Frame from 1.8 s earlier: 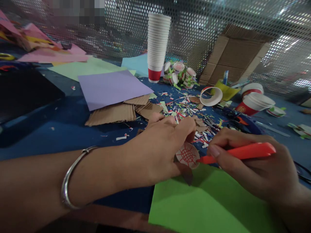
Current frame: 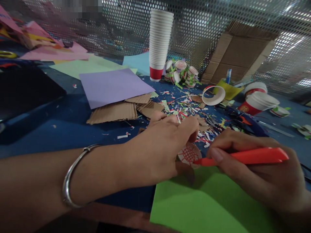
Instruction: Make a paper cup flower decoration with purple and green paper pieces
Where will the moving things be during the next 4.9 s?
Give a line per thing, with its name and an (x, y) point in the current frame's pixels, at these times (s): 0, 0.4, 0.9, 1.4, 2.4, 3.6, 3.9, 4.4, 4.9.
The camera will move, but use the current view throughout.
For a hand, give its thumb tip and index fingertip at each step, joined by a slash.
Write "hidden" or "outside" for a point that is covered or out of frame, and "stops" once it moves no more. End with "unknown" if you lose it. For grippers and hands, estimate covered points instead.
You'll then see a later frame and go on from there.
red marker pen: (243, 157) (241, 160) (242, 159) (243, 159) (239, 155) (236, 158) (235, 158) (235, 159) (232, 157)
left hand: (197, 172)/(191, 144) (197, 172)/(191, 143) (201, 175)/(189, 145) (197, 172)/(189, 144) (199, 171)/(191, 144) (199, 172)/(193, 142) (201, 169)/(195, 142) (196, 165)/(194, 142) (197, 165)/(194, 142)
right hand: (212, 151)/(213, 164) (211, 152)/(215, 169) (211, 154)/(217, 169) (213, 154)/(216, 168) (210, 149)/(211, 162) (207, 152)/(209, 167) (203, 154)/(205, 166) (203, 154)/(208, 168) (202, 154)/(204, 162)

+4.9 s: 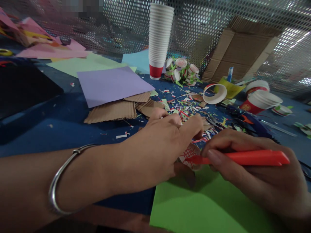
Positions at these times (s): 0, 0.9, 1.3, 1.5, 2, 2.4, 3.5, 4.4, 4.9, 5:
red marker pen: (238, 159) (232, 156) (233, 156) (231, 156) (229, 157) (232, 154) (229, 153) (229, 148) stops
left hand: (199, 166)/(196, 142) (201, 166)/(197, 144) (200, 165)/(196, 142) (198, 163)/(196, 142) (194, 162)/(196, 146) (197, 162)/(195, 145) (196, 166)/(196, 145) (191, 166)/(202, 131) (193, 170)/(202, 132) (193, 169)/(202, 132)
right hand: (205, 155)/(207, 163) (203, 152)/(204, 160) (202, 152)/(203, 161) (201, 154)/(203, 161) (198, 154)/(200, 162) (200, 150)/(200, 158) (202, 149)/(204, 157) (203, 141)/(204, 149) stops

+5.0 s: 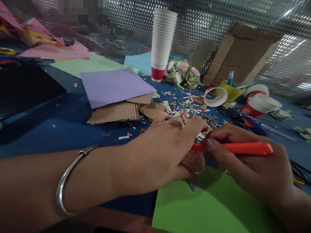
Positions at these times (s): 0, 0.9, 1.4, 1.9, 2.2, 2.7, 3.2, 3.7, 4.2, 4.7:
red marker pen: (232, 148) (233, 151) (232, 146) (272, 137) (255, 132) (223, 146) (218, 159) stops
paper cup base with red pattern and purple tab: (194, 160) (193, 159) (193, 159) (193, 158) (193, 158) (190, 150) (189, 133) (205, 137) (203, 122) (203, 125)
left hand: (194, 170)/(204, 134) (195, 168)/(204, 131) (196, 170)/(203, 135) (196, 172)/(207, 132) (193, 172)/(208, 135) (192, 167)/(205, 127) (185, 148)/(201, 114) (195, 151)/(222, 116) (189, 137)/(219, 96) (198, 140)/(225, 103)
right hand: (207, 141)/(207, 150) (207, 146)/(206, 152) (208, 139)/(209, 148) (239, 124)/(237, 133) (230, 129)/(225, 125) (216, 147)/(203, 139) (221, 155)/(198, 149) (212, 138)/(204, 139) (210, 134)/(207, 140) (213, 134)/(211, 141)

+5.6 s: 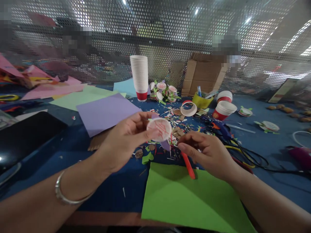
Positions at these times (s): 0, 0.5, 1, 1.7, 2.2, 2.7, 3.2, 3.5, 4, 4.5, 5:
paper cup base with red pattern and purple tab: (159, 130) (155, 127) (151, 122) (152, 128) (156, 136) (158, 138) stops
blue hot glue gun: (222, 129) (222, 129) (222, 129) (243, 114) (220, 114) (207, 132) (210, 137) stops
left hand: (163, 131)/(159, 119) (159, 126)/(157, 122) (152, 120)/(152, 120) (151, 124)/(148, 127) (151, 134)/(153, 126) (154, 135)/(158, 129) (155, 137)/(159, 131) stops
right hand: (178, 146)/(179, 150) (196, 134)/(198, 138) (221, 129)/(228, 134) (241, 115)/(246, 127) (222, 117)/(221, 126) (199, 148)/(199, 147) (197, 150)/(193, 147) (198, 151)/(194, 148) (198, 150)/(193, 146) (197, 149)/(191, 143) (198, 150)/(194, 149)

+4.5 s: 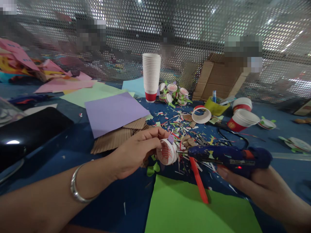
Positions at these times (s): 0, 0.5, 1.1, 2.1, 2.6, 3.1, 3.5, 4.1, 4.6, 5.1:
paper cup base with red pattern and purple tab: (167, 151) (166, 151) (166, 147) (167, 146) (167, 145) (167, 144) (164, 141) (159, 140) stops
blue hot glue gun: (234, 158) (234, 159) (244, 163) (239, 172) (241, 173) (241, 174) (241, 140) (232, 150) stops
small green paper leaf: (156, 167) (156, 167) (156, 167) (156, 167) (156, 167) (156, 167) (156, 167) (156, 167) (158, 169) (173, 164)
left hand: (163, 148)/(169, 142) (162, 147)/(168, 141) (165, 144)/(167, 138) (164, 142)/(169, 137) (164, 143)/(168, 138) (164, 143)/(166, 138) (162, 139)/(162, 137) (159, 136)/(157, 136) (158, 132)/(156, 134) (157, 134)/(158, 134)
right hand: (215, 169)/(206, 159) (217, 170)/(211, 167) (222, 170)/(224, 182) (223, 176)/(230, 185) (224, 172)/(233, 183) (223, 170)/(230, 180) (224, 146)/(240, 163) (230, 140)/(242, 149) (164, 167)/(160, 166) (175, 163)/(175, 164)

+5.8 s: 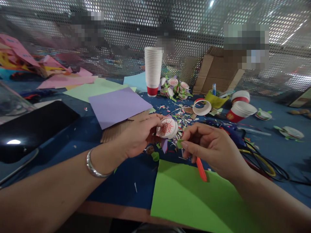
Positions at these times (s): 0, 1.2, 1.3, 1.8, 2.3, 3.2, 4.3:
paper cup base with red pattern and purple tab: (168, 128) (170, 135) (170, 135) (170, 132) (165, 126) (158, 116) (166, 135)
small green paper leaf: (179, 144) (176, 148) (175, 149) (175, 145) (173, 138) (168, 125) (162, 148)
small green paper leaf: (155, 156) (155, 156) (155, 156) (155, 156) (155, 156) (155, 159) (180, 144)
right hand: (180, 148)/(184, 143) (177, 149)/(183, 143) (176, 149)/(183, 145) (175, 146)/(183, 142) (166, 155)/(164, 157) (157, 155)/(152, 158) (176, 149)/(185, 133)

